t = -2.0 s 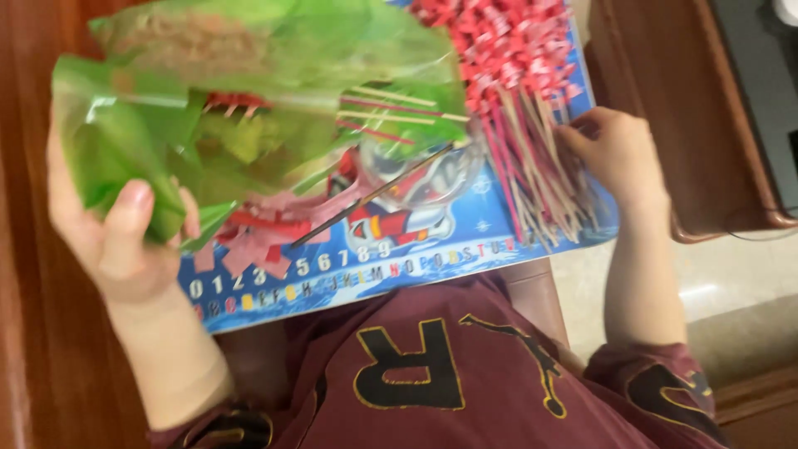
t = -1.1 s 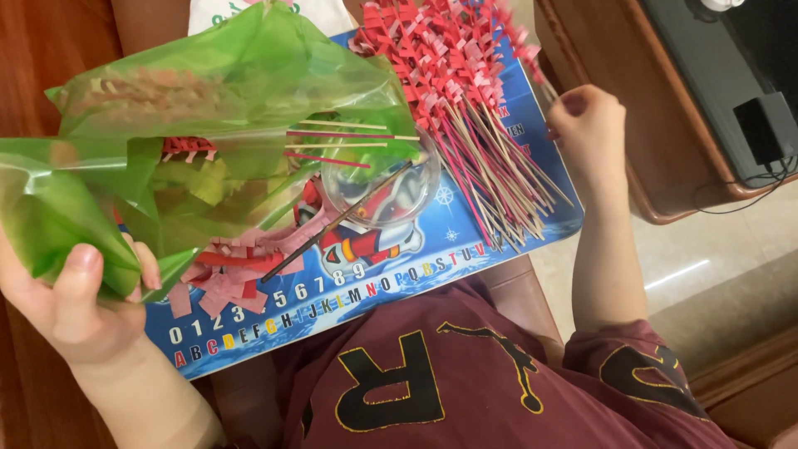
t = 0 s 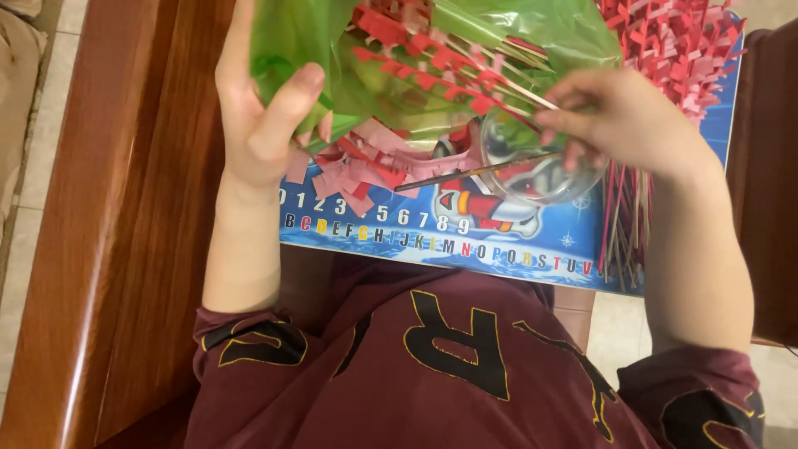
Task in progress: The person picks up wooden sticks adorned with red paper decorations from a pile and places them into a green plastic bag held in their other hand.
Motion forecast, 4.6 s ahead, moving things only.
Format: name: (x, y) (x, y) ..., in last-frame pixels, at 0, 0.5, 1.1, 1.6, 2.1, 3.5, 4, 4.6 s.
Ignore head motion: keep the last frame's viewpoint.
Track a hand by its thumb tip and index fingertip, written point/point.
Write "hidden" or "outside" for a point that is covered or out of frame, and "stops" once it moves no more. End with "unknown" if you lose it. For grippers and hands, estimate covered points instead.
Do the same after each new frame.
green plastic bag: (405, 56) (412, 59) (411, 57) (436, 39) (440, 32) (435, 34) stops
few sticks with red paper: (468, 72) (454, 64) hidden hidden hidden hidden hidden hidden
few sticks with red paper: hidden hidden hidden hidden hidden (703, 141) (689, 148) (718, 132)
left hand: (313, 72)/outside (332, 82)/outside (318, 81)/outside (336, 83)/outside (318, 84)/outside (311, 90)/outside stops
right hand: (545, 115)/(546, 117) (477, 68)/(481, 69) (596, 67)/(587, 63) (671, 160)/(681, 159) (657, 172)/(659, 179) (704, 167)/(700, 170) (685, 176)/(689, 163) (719, 166)/(707, 164)

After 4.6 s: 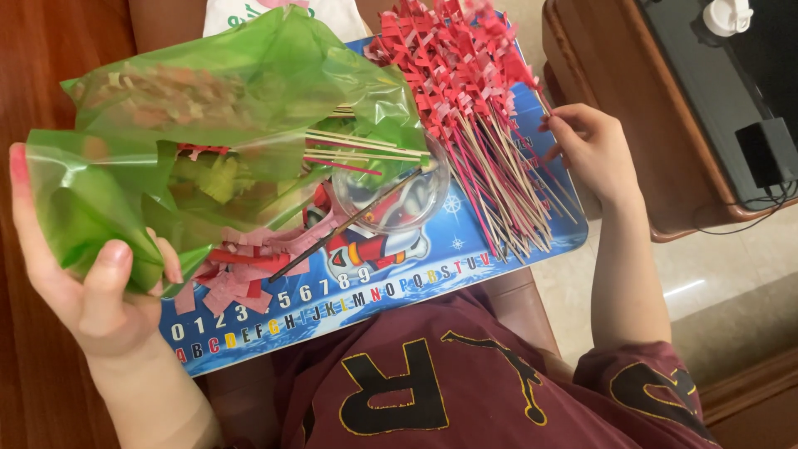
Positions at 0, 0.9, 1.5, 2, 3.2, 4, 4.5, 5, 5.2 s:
green plastic bag: (224, 140) (209, 166) (196, 171) (188, 158) (214, 143) (224, 144) (233, 145) (236, 142) (239, 141)
few sticks with red paper: (536, 94) (428, 176) (297, 145) (279, 127) hidden hidden hidden hidden hidden
bundle of sticks with red paper: (307, 146) (307, 146) (307, 146) (307, 146) (297, 135) (301, 132) (303, 122) (311, 124) (311, 123)
left hand: (112, 253)/(24, 165) (116, 239)/(2, 162) (119, 250)/(3, 173) (128, 254)/outside (116, 252)/outside (98, 256)/outside (99, 255)/outside (100, 252)/outside (102, 252)/outside
right hand: (551, 121)/(544, 121) (530, 204)/(529, 185) (361, 147)/(371, 152) (309, 131)/(325, 133) (384, 129)/(390, 132) (385, 159)/(407, 141) (389, 135)/(417, 132) (423, 135)/(434, 133) (407, 134)/(429, 129)

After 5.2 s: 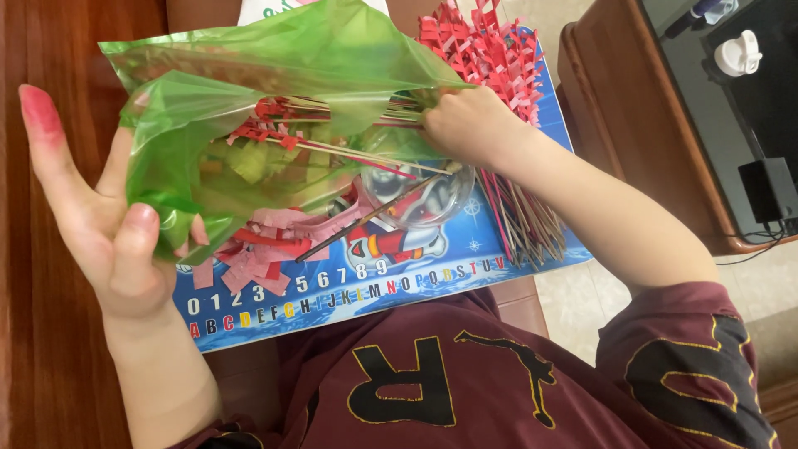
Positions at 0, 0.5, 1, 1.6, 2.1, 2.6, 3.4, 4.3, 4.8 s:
green plastic bag: (281, 118) (292, 127) (297, 119) (297, 116) (286, 121) (271, 109) (281, 79) (285, 94) (260, 138)
bundle of sticks with red paper: (337, 115) (354, 119) (353, 120) (352, 116) (347, 96) (330, 94) (349, 71) (355, 108) (355, 108)
left hand: (149, 209)/(34, 121) (151, 212)/(45, 123) (148, 214)/(37, 119) (155, 197)/(49, 118) (427, 229)/(432, 189) (381, 116)/(383, 107) (365, 100)/(354, 90) (296, 204)/(309, 160) (174, 215)/(177, 207)
right hand: (427, 132)/(448, 130) (432, 163)/(449, 146) (426, 142)/(449, 134) (426, 117)/(448, 98) (434, 109)/(440, 91) (447, 114)/(465, 114) (447, 124)/(449, 86) (316, 73)/(314, 8) (450, 100)/(417, 88)

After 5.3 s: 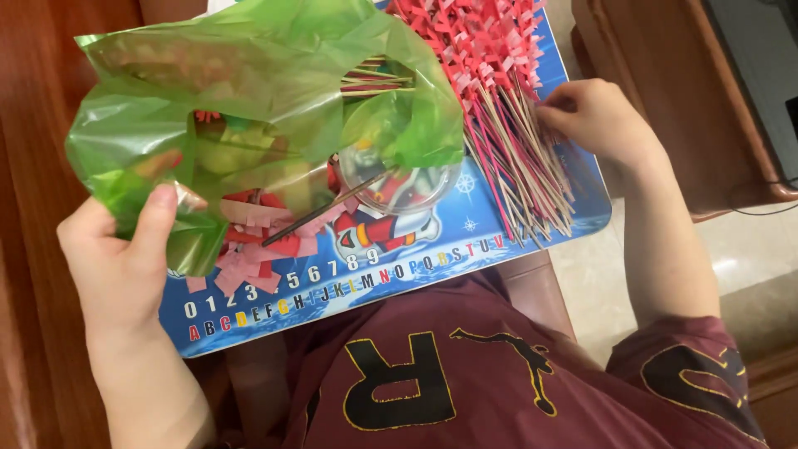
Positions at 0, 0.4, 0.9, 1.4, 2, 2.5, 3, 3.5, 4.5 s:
green plastic bag: (256, 112) (251, 116) (252, 118) (251, 119) (230, 131) (210, 134) (251, 111) (242, 115) (233, 126)
few sticks with red paper: hidden (537, 68) (545, 70) (559, 44) (303, 113) (277, 77) hidden hidden hidden
bundle of sticks with red paper: (318, 90) (318, 90) (318, 90) (318, 90) (318, 90) (318, 90) (291, 82) (298, 74) (272, 109)
left hand: (169, 191)/(178, 190) (166, 189)/(167, 166) (163, 187)/(166, 161) (157, 184)/(158, 151) (99, 170)/(100, 139) (121, 178)/(106, 135) (150, 161)/(86, 87) (152, 158)/(92, 86) (74, 235)/(117, 263)
right hand: (540, 113)/(543, 113) (544, 96)/(552, 88) (557, 91)/(546, 106) (566, 88)/(555, 97) (390, 135)/(392, 122) (280, 83)/(289, 69) (406, 82)/(431, 71) (427, 51)/(436, 54) (489, 114)/(497, 102)

